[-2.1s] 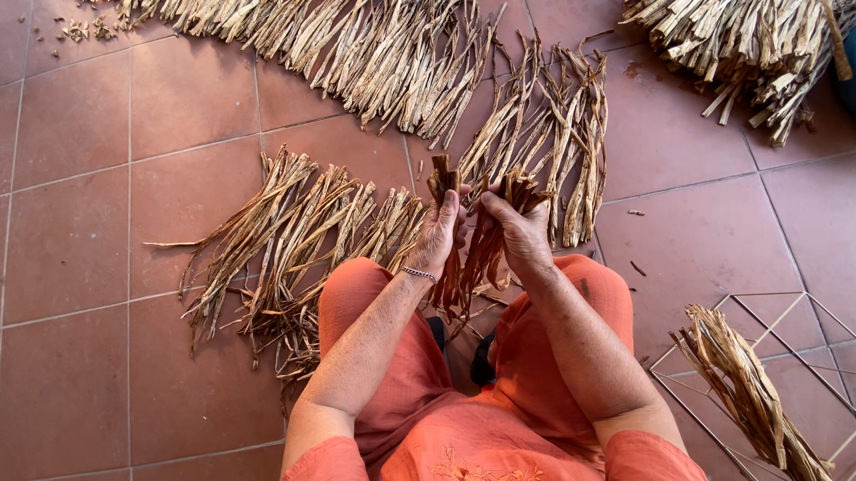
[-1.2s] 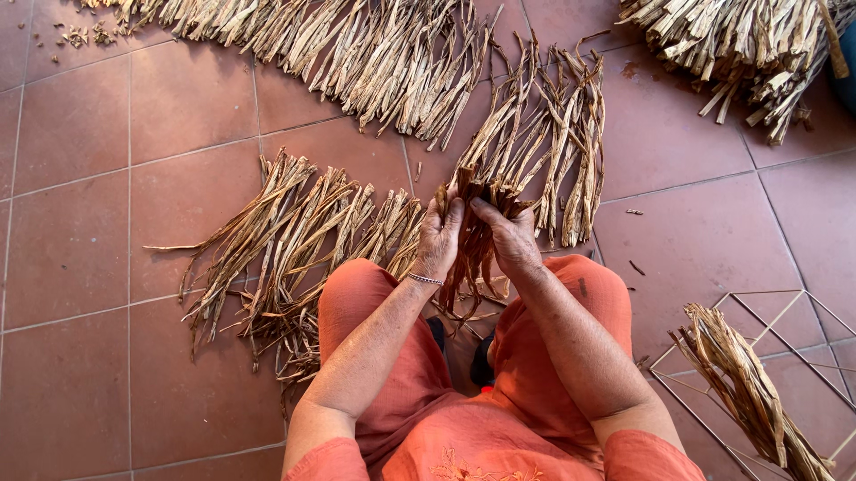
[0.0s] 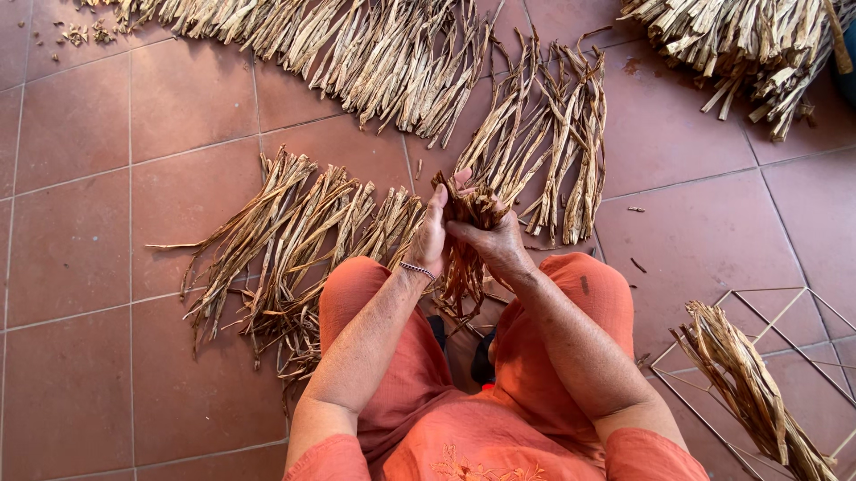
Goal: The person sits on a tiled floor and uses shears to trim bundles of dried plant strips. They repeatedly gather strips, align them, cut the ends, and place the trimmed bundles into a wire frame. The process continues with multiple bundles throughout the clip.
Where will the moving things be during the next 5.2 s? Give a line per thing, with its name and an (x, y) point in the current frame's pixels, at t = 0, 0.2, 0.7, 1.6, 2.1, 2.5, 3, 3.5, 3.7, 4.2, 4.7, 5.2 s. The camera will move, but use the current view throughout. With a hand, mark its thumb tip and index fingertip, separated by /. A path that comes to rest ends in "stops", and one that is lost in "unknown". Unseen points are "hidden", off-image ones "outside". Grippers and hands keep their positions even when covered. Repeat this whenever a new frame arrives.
bundle of brown dried plant strips: (468, 227) (467, 225) (484, 214) (463, 231) (462, 230) (441, 244) (387, 222) (413, 225) (420, 213) (434, 206) stops
large black-handled shears: hidden hidden hidden hidden hidden hidden (573, 303) (579, 296) (587, 285) (682, 200) (493, 222) (489, 225)
left hand: (436, 185)/(468, 172) (433, 182)/(466, 167) (472, 185)/(478, 173) (491, 249)/(497, 227) (486, 250)/(490, 232) (460, 246)/(463, 233) (405, 209)/(400, 199) (427, 209)/(426, 199) (435, 203)/(433, 193) (454, 190)/(450, 178) (455, 197)/(451, 189) (452, 197)/(446, 185)
right hand: (452, 226)/(456, 199) (457, 221)/(459, 202) (478, 202)/(478, 189) (494, 191)/(498, 137) (446, 161)/(419, 140) (543, 150)/(502, 138) (568, 303)/(571, 306) (567, 308)/(590, 300) (578, 289)/(599, 285) (680, 221)/(648, 197) (506, 230)/(482, 210) (490, 236)/(478, 215)

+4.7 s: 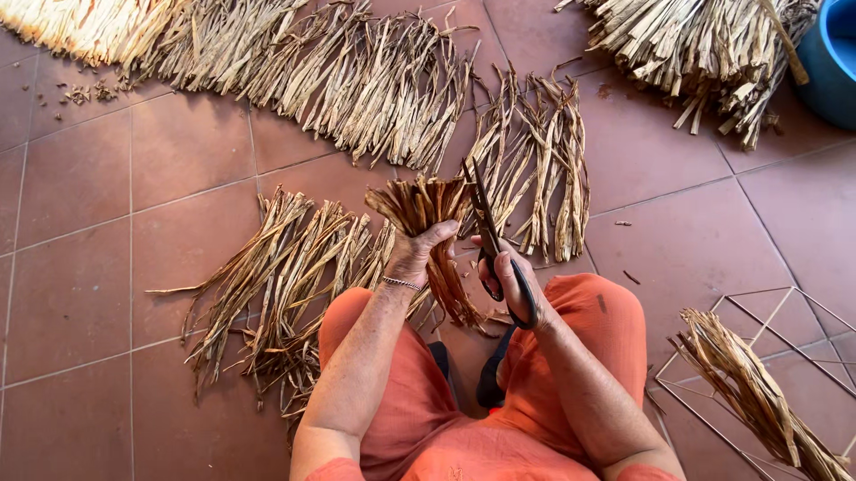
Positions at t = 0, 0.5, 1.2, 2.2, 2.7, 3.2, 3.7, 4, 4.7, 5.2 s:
large black-handled shears: (491, 246) (487, 249) (497, 242) (472, 262) (481, 252) (483, 250) (505, 236) (476, 259) (480, 252) (485, 246)
left hand: (453, 225)/(448, 217) (449, 225)/(443, 214) (447, 223)/(443, 220) (434, 219)/(422, 205) (447, 228)/(441, 214) (440, 218)/(439, 208) (444, 220)/(442, 210) (432, 217)/(429, 208) (440, 220)/(442, 212) (443, 220)/(444, 213)
right hand: (504, 253)/(479, 236) (489, 259)/(476, 241) (504, 254)/(483, 250) (475, 269)/(464, 259) (481, 260)/(474, 255) (486, 258)/(473, 251) (512, 251)/(487, 249) (482, 272)/(469, 263) (480, 263)/(474, 250) (486, 259)/(473, 253)

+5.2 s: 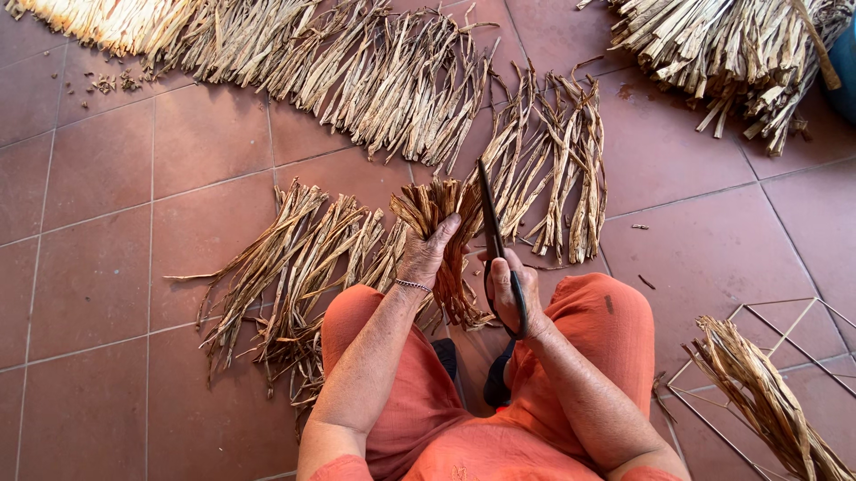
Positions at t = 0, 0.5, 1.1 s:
left hand: (455, 219)/(456, 212) (433, 208)/(440, 201) (443, 213)/(445, 207)
right hand: (496, 260)/(484, 254) (484, 270)/(476, 257) (478, 270)/(490, 248)

